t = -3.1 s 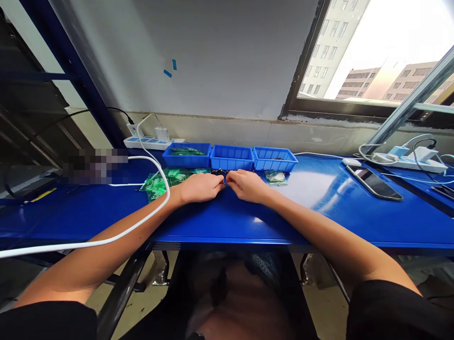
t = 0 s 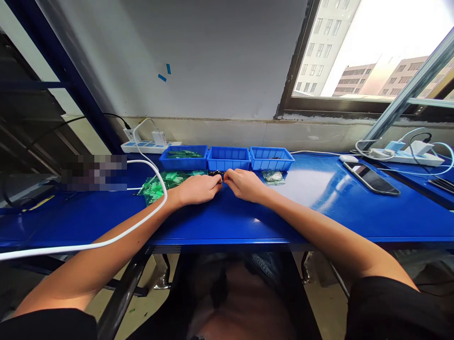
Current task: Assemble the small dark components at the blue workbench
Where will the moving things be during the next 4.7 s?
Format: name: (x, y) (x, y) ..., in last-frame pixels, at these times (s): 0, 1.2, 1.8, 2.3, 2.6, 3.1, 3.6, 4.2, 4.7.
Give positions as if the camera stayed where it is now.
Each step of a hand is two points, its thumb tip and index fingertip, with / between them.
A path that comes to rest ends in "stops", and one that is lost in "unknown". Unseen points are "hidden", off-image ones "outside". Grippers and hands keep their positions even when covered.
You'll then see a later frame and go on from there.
left hand: (221, 186)/(216, 189) (222, 184)/(217, 193) (228, 185)/(220, 198) (232, 185)/(220, 198) (231, 185)/(220, 198) (231, 185)/(218, 199) (222, 185)/(220, 193) (223, 179)/(216, 192) (222, 179)/(219, 190)

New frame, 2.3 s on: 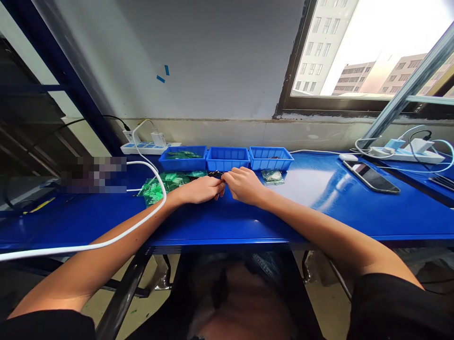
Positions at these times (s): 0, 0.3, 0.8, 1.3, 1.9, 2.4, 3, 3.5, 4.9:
left hand: (231, 185)/(219, 198) (231, 185)/(219, 198) (230, 185)/(218, 199) (221, 185)/(220, 194) (223, 179)/(216, 193) (221, 179)/(219, 190) (221, 179)/(223, 178) (222, 176)/(221, 178) (222, 177)/(222, 183)

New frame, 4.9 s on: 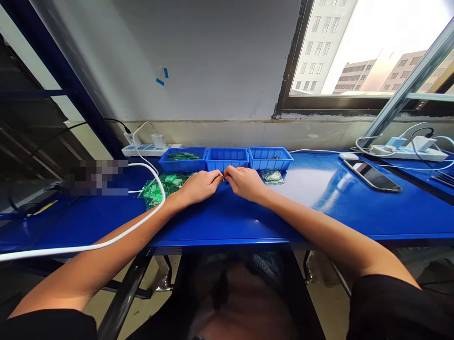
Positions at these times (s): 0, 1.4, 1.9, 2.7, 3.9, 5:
small dark component: (223, 176) hidden (274, 157) stops
left hand: (221, 177)/(222, 183) (224, 190)/(227, 183) (224, 190)/(225, 187) (222, 182)/(221, 189) (220, 181)/(221, 184) (218, 182)/(219, 184)
right hand: (228, 177)/(225, 177) (236, 173)/(232, 172) (231, 181)/(228, 183) (229, 181)/(223, 184) (226, 181)/(224, 182) (225, 183)/(223, 183)

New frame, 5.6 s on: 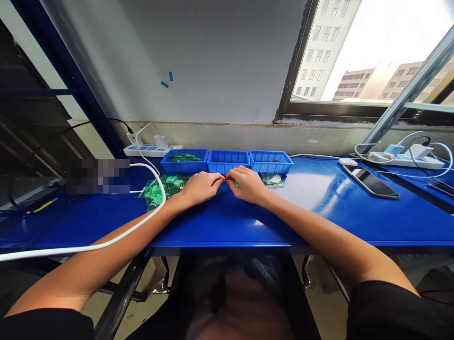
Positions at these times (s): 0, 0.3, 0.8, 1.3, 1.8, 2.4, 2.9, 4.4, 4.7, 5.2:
right hand: (228, 180)/(225, 181) (229, 180)/(226, 182) (227, 184)/(225, 184) (228, 182)/(227, 184) (227, 183)/(225, 185) (227, 183)/(226, 185) (226, 182)/(228, 184) (224, 181)/(232, 188) (222, 184)/(229, 191) (224, 185)/(226, 190)

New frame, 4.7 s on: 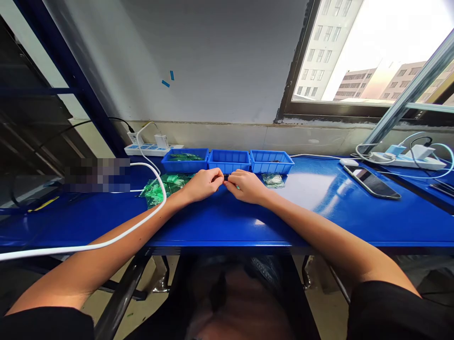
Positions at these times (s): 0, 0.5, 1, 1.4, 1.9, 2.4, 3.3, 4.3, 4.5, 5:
right hand: (223, 184)/(230, 191) (225, 185)/(226, 190) (226, 184)/(231, 192) (226, 181)/(234, 191) (226, 179)/(229, 180) (225, 183)/(227, 188) (227, 182)/(226, 182) (227, 180)/(226, 184) (227, 180)/(226, 183) (228, 179)/(225, 181)

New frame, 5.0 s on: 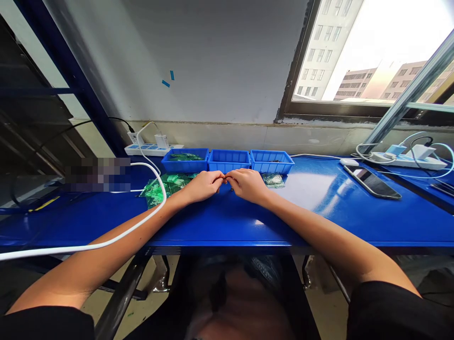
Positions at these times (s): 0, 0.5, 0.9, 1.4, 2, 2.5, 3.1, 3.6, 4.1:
left hand: (222, 180)/(225, 186) (220, 182)/(226, 184) (220, 181)/(225, 183) (224, 176)/(229, 176) (220, 177)/(227, 176) (220, 174)/(225, 175) (223, 176)/(221, 182) (222, 178)/(221, 183) (221, 177)/(220, 186)

